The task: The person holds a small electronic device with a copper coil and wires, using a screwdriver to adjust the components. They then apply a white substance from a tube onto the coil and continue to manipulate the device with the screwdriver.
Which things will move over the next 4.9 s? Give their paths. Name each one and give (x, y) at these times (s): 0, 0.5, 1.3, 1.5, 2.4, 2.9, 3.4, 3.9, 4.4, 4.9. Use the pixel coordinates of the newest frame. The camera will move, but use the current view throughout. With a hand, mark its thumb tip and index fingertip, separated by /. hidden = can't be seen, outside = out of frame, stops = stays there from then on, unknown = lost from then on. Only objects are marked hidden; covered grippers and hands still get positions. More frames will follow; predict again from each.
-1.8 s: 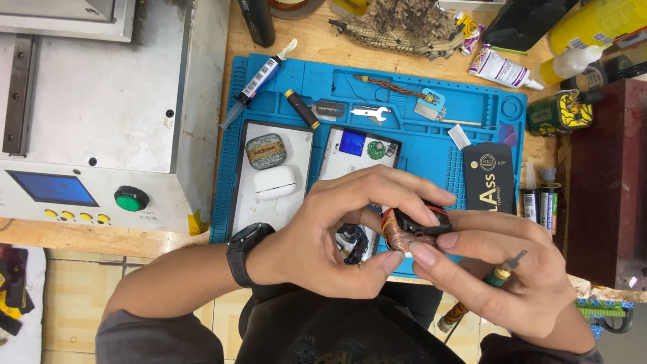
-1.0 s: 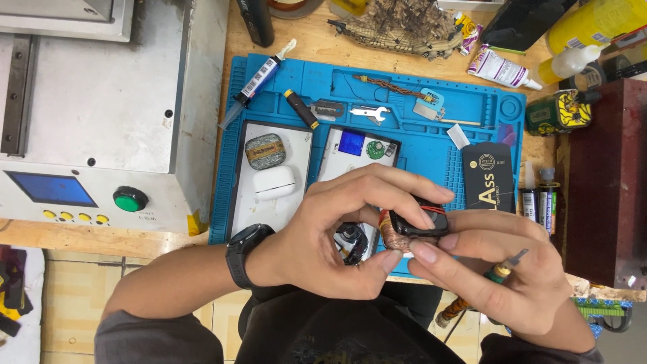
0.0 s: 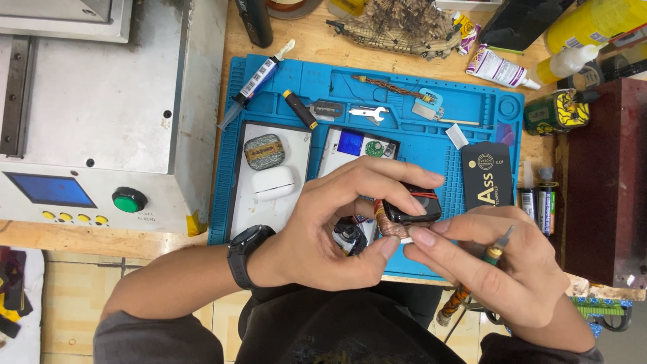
small black and copper-colored device with red band: (407, 214) (406, 213) (408, 215) (407, 214) (408, 163) (405, 162) (399, 157) (417, 161) (468, 156) (443, 152)
screwdriver-like tool with orange and black patterned handle: (473, 278) (472, 283) (473, 288) (471, 288) outside (572, 323) (568, 276) (570, 270) (583, 256) (583, 259)
left hand: (402, 239)/(416, 206) (401, 236)/(414, 205) (400, 244)/(412, 210) (400, 244)/(412, 210) (400, 179)/(402, 153) (396, 175)/(399, 148) (391, 168)/(390, 141) (410, 175)/(408, 145) (461, 177)/(468, 130) (438, 176)/(435, 129)
right hand: (413, 243)/(426, 225) (432, 250)/(425, 227) (446, 264)/(419, 244) (437, 261)/(412, 248) (643, 262)/(605, 273) (561, 264)/(547, 232) (527, 238)/(515, 243) (528, 235)/(513, 242) (533, 224)/(512, 241) (535, 224)/(514, 237)

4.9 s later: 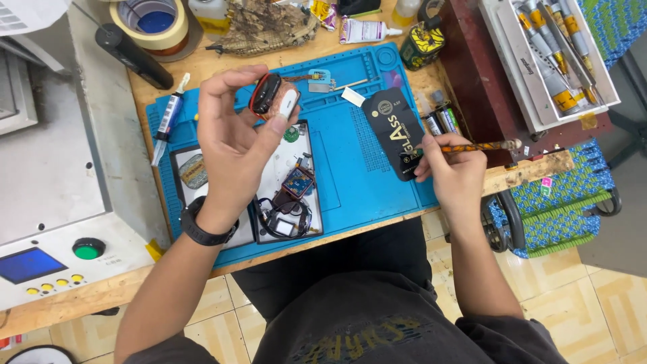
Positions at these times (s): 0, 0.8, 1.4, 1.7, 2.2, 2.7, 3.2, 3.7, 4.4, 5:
small black and copper-colored device with red band: (273, 98) (268, 142) (293, 154) (291, 155) (289, 154) (287, 149) (267, 129) (276, 137) (287, 143) (290, 141)
screwdriver-like tool with orange and black patterned handle: (470, 148) (409, 151) (402, 179) (400, 181) (396, 180) (394, 177) (391, 154) (376, 161) (372, 166) (367, 165)
left hand: (283, 117)/(254, 83) (287, 169)/(255, 120) (298, 177)/(266, 132) (298, 178)/(265, 134) (299, 175)/(265, 134) (295, 170)/(264, 129) (282, 156)/(263, 106) (288, 162)/(276, 117) (293, 163)/(284, 122) (297, 162)/(287, 120)
right hand: (426, 137)/(418, 155) (371, 167)/(356, 151) (368, 195)/(350, 171) (365, 199)/(345, 171) (357, 194)/(340, 168) (356, 187)/(338, 163) (393, 144)/(380, 134) (330, 167)/(368, 143) (326, 165)/(361, 154) (322, 164)/(359, 151)

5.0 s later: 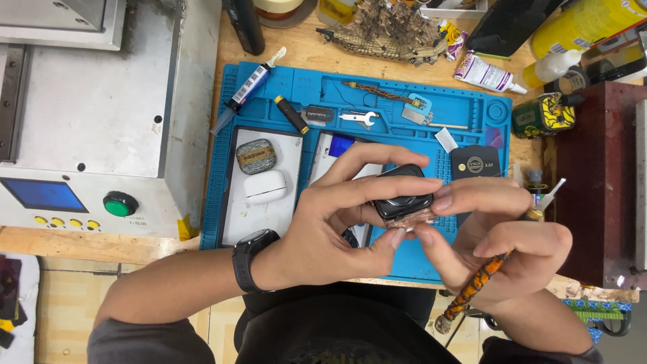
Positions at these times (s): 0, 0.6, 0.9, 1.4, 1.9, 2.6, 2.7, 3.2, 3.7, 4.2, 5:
small black and copper-colored device with red band: (404, 198) (402, 195) (402, 194) (408, 196) (407, 197) (404, 196) (404, 195) (398, 187) (402, 170) (409, 179) (398, 191)
screwdriver-like tool with orange and black patterned handle: (491, 267) (484, 263) (486, 260) (493, 250) (491, 249) (490, 249) (491, 248) (584, 242) (584, 317) (550, 271) (566, 283)
left hand: (406, 228)/(428, 185) (406, 223)/(427, 182) (405, 222)/(427, 182) (408, 226)/(431, 178) (404, 227)/(429, 179) (405, 226)/(425, 179) (405, 225)/(425, 180) (402, 210)/(413, 164) (402, 188)/(402, 141) (408, 196)/(409, 155) (403, 210)/(399, 159)
right hand: (424, 233)/(487, 246) (421, 229)/(484, 239) (414, 230)/(486, 232) (423, 224)/(491, 217) (420, 224)/(487, 222) (420, 223)/(484, 219) (420, 223)/(484, 219) (637, 237)/(601, 167) (548, 248)/(556, 245) (509, 241)/(491, 246) (530, 246)/(523, 236)

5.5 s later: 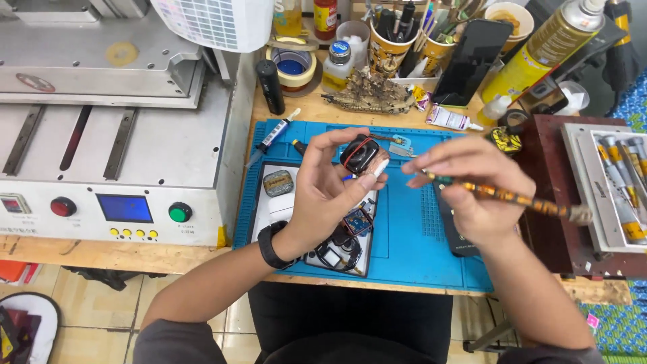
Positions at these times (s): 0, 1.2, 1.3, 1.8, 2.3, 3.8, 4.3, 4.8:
small black and copper-colored device with red band: (364, 159) (374, 174) (374, 175) (376, 175) (374, 174) (377, 191) stops
screwdriver-like tool with orange and black patterned handle: (502, 196) (461, 256) (459, 258) (457, 258) (454, 258) (439, 233) stops
left hand: (371, 179)/(357, 139) (378, 201)/(365, 161) (379, 203)/(366, 162) (381, 202)/(368, 162) (379, 202)/(368, 161) (384, 207)/(389, 177) stops
right hand: (445, 190)/(433, 171) (416, 237)/(418, 217) (416, 240)/(417, 218) (413, 236)/(417, 218) (412, 236)/(416, 218) (405, 216)/(407, 207) stops

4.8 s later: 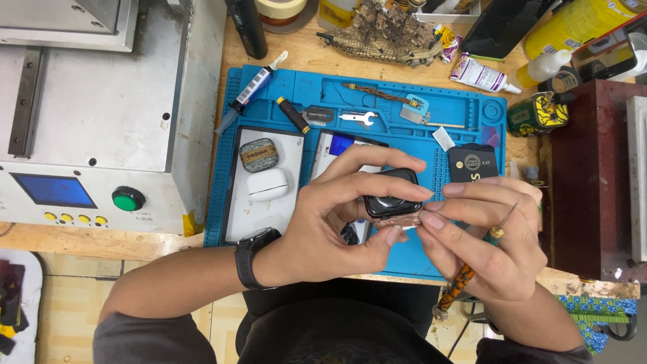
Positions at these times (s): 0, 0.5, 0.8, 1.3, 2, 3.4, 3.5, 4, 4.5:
small black and copper-colored device with red band: (393, 199) (392, 198) (391, 196) (391, 175) (386, 151) (363, 173) (356, 173) (355, 189) (360, 189)
screwdriver-like tool with orange and black patterned handle: (471, 265) (470, 262) (469, 261) (530, 251) (530, 280) (581, 309) (530, 305) (464, 284) (458, 282)
left hand: (404, 226)/(419, 193) (403, 224)/(416, 191) (401, 224)/(416, 189) (399, 197)/(412, 163) (391, 164)/(399, 131) (379, 197)/(365, 132) (374, 196)/(354, 137) (370, 217)/(346, 178) (373, 215)/(349, 179)
right hand: (425, 230)/(430, 221) (421, 229)/(429, 219) (420, 225)/(429, 218) (519, 263)/(500, 188) (502, 234)/(498, 234) (485, 249)/(495, 231) (450, 258)/(451, 237) (417, 256)/(421, 241) (411, 255)/(418, 235)

